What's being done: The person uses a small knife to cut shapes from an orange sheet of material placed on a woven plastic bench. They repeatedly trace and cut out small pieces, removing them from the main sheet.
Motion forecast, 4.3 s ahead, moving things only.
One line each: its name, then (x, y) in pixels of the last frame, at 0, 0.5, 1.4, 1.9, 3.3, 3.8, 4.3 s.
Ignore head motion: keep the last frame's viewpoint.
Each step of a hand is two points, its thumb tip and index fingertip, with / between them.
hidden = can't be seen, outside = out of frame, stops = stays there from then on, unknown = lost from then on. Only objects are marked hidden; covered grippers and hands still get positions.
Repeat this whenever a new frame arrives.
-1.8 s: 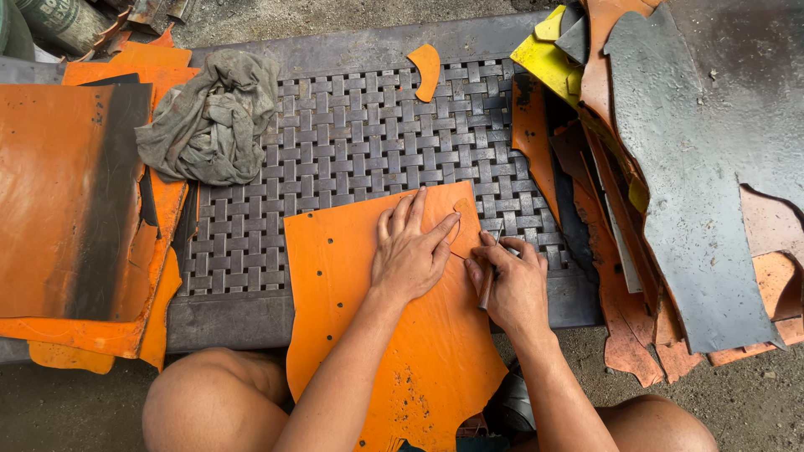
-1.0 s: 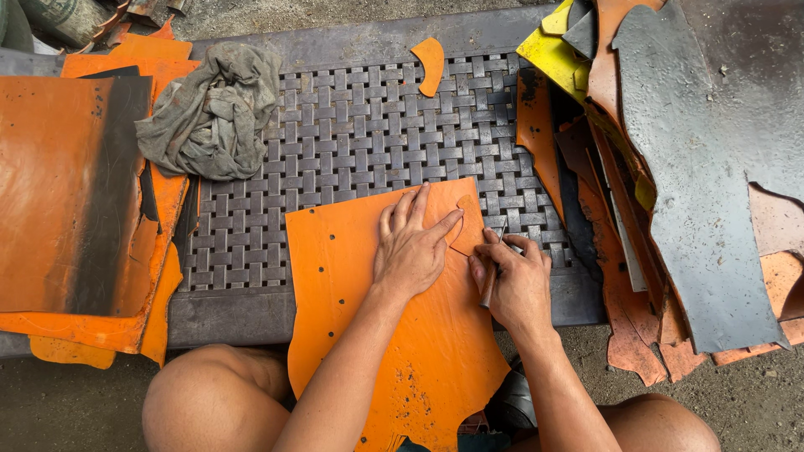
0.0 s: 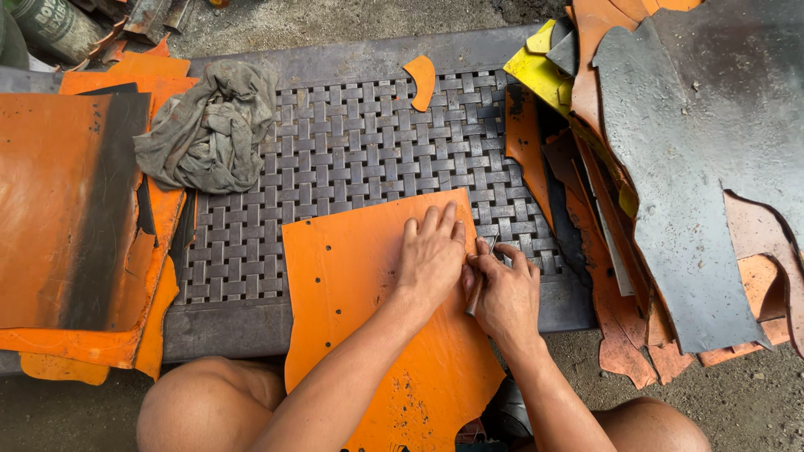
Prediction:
wooden-handled pointed knife tool: (477, 286) (477, 286) (478, 286) (477, 288) (537, 282) (523, 202) (515, 214)
left hand: (447, 246)/(454, 220) (455, 263)/(457, 231) (454, 252)/(458, 232) (454, 252)/(458, 232) (448, 251)/(448, 252) (456, 256)/(452, 255) (455, 257)/(450, 259)
right hand: (467, 267)/(473, 258) (468, 266)/(472, 259) (466, 266)/(472, 256) (467, 267)/(473, 256) (520, 248)/(515, 256) (497, 182)/(485, 197) (489, 195)/(482, 210)

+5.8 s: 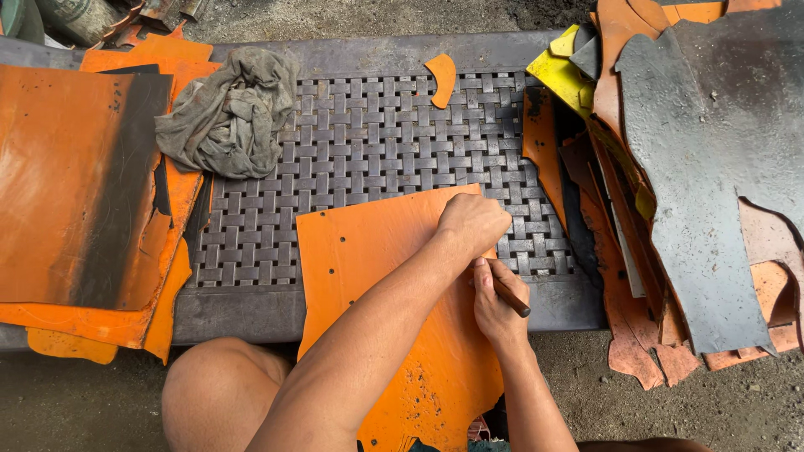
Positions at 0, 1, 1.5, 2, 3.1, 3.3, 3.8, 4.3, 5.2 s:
wooden-handled pointed knife tool: (505, 294) (464, 175) (461, 180) (436, 199) (467, 154) (466, 155) (508, 150) (596, 362) (603, 404)
small curved orange template: hidden (467, 229) (464, 229) (465, 234) (465, 225) (464, 226) (466, 227) (400, 300) (403, 319)
left hand: (473, 234)/(476, 235) (492, 241)/(488, 238) (489, 242)/(482, 232) (489, 240)/(480, 223) (485, 236)/(471, 211) (487, 240)/(473, 215) (484, 234)/(474, 215) (407, 352)/(394, 327) (432, 431)/(394, 331)
right hand: (480, 259)/(472, 266) (435, 191)/(452, 204) (434, 200)/(451, 210) (431, 205)/(442, 203) (443, 165)/(452, 178) (443, 165)/(451, 176) (477, 153)/(489, 169) (570, 326)/(567, 312) (572, 378)/(562, 346)

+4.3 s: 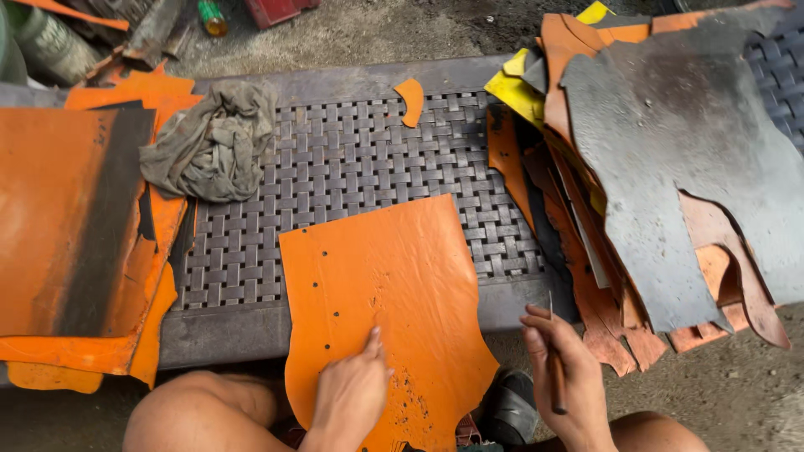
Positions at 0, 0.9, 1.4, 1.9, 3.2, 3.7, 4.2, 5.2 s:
wooden-handled pointed knife tool: (555, 364) (563, 403) (554, 410) (486, 395) (355, 285) (353, 285) (353, 285) (356, 293)
small curved orange template: (378, 321) (381, 338) (391, 283) (378, 315) (324, 251) stops
left hand: (387, 372)/(373, 348) (413, 449)/(372, 350) (421, 359)/(381, 296) (343, 313)/(356, 309) (329, 274)/(321, 245) (324, 272)/(321, 247) (314, 269)/(322, 246) (291, 272)/(322, 246)
right hand: (529, 332)/(528, 320) (533, 380)/(524, 352) (518, 383)/(519, 351) (450, 382)/(459, 350) (330, 282)/(336, 257) (330, 281)/(330, 258) (330, 280)/(330, 259) (332, 287)/(327, 270)

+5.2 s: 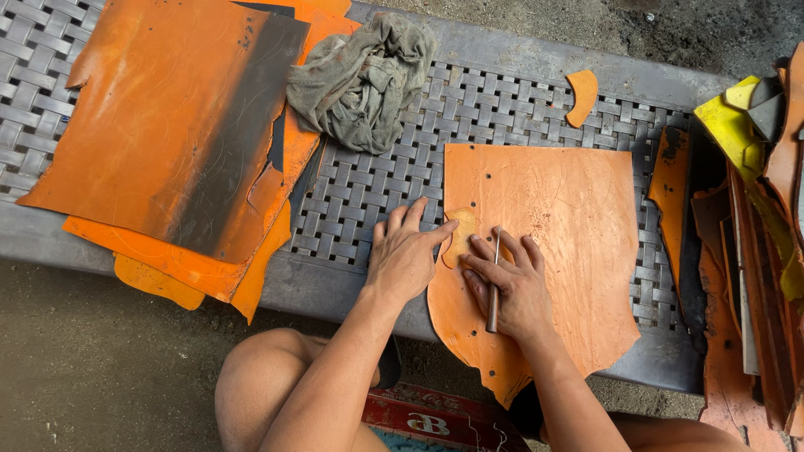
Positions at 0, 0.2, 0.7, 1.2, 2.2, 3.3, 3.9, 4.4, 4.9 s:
left hand: (417, 247)/(455, 226) (417, 247)/(455, 225) (434, 243)/(454, 225) (449, 248)/(454, 221) (436, 241)/(452, 220) (449, 252)/(450, 219) (453, 253)/(454, 220) (453, 252)/(455, 219) (441, 244)/(457, 224)

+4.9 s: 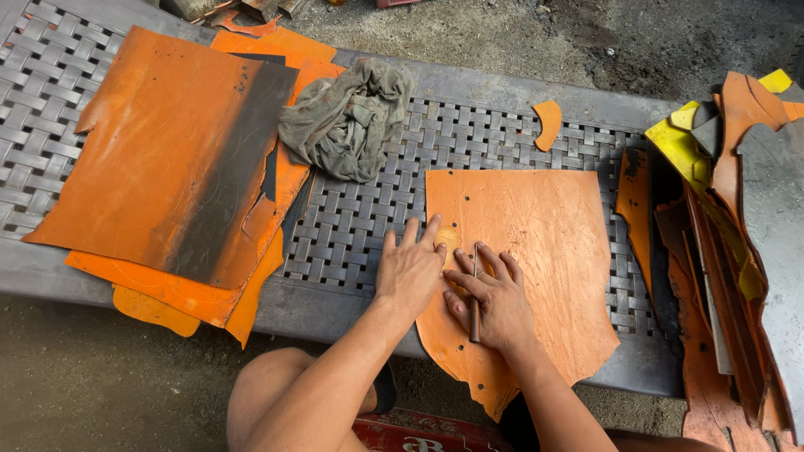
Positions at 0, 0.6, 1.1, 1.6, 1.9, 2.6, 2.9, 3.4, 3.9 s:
wooden-handled pointed knife tool: (475, 303) (510, 226) (519, 172) (520, 216) (508, 205) (506, 241) (489, 286) (443, 356) (425, 334)
left hand: (425, 265)/(439, 245) (433, 253)/(426, 258) (426, 263)/(424, 269) (441, 248)/(425, 265) (436, 269)/(428, 269) (433, 258)/(424, 268) (440, 252)/(429, 261) (438, 256)/(439, 258) (455, 250)/(453, 254)
right hand: (448, 296)/(448, 272) (489, 211)/(499, 200) (503, 146)/(518, 129) (496, 195)/(482, 210) (479, 193)/(475, 216) (481, 217)/(476, 239) (466, 257)/(470, 281) (428, 319)/(435, 309) (410, 308)/(423, 294)

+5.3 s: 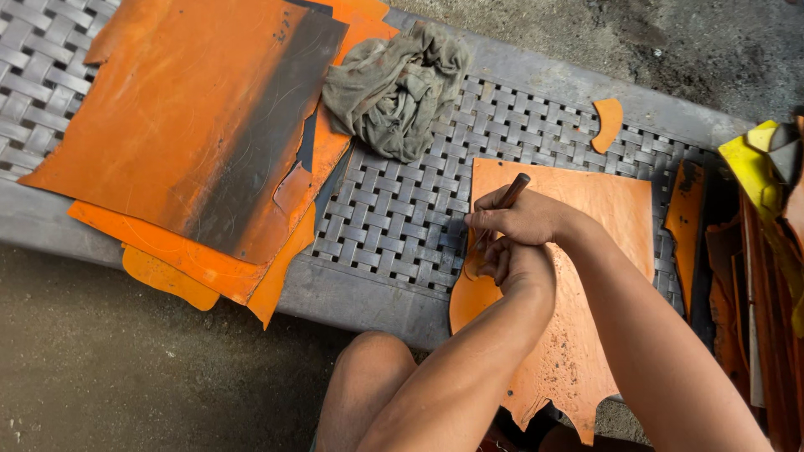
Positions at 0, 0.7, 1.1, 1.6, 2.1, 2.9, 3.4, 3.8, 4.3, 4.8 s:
wooden-handled pointed knife tool: (505, 201) (485, 205) (493, 176) (520, 173) (560, 160) (624, 318) (627, 309) (620, 304) stops
small curved orange template: (476, 256) (475, 261) (478, 256) (482, 252) (481, 245) (490, 297) (500, 311) (526, 270) (524, 263) (525, 280)
left hand: (485, 260)/(483, 268) (493, 265)/(489, 257) (499, 269)/(492, 253) (494, 267)/(488, 259) (502, 262)/(496, 258) (459, 326)/(469, 292) (468, 296)/(483, 293) (512, 269)/(508, 243) (541, 294)/(506, 264) (503, 303)/(500, 265)
right hand: (467, 220)/(478, 236) (462, 229)/(478, 236) (458, 185)/(474, 200) (487, 178)/(494, 199) (532, 166)/(538, 190) (619, 298)/(628, 293) (619, 289)/(625, 285) (613, 283)/(618, 280) stops

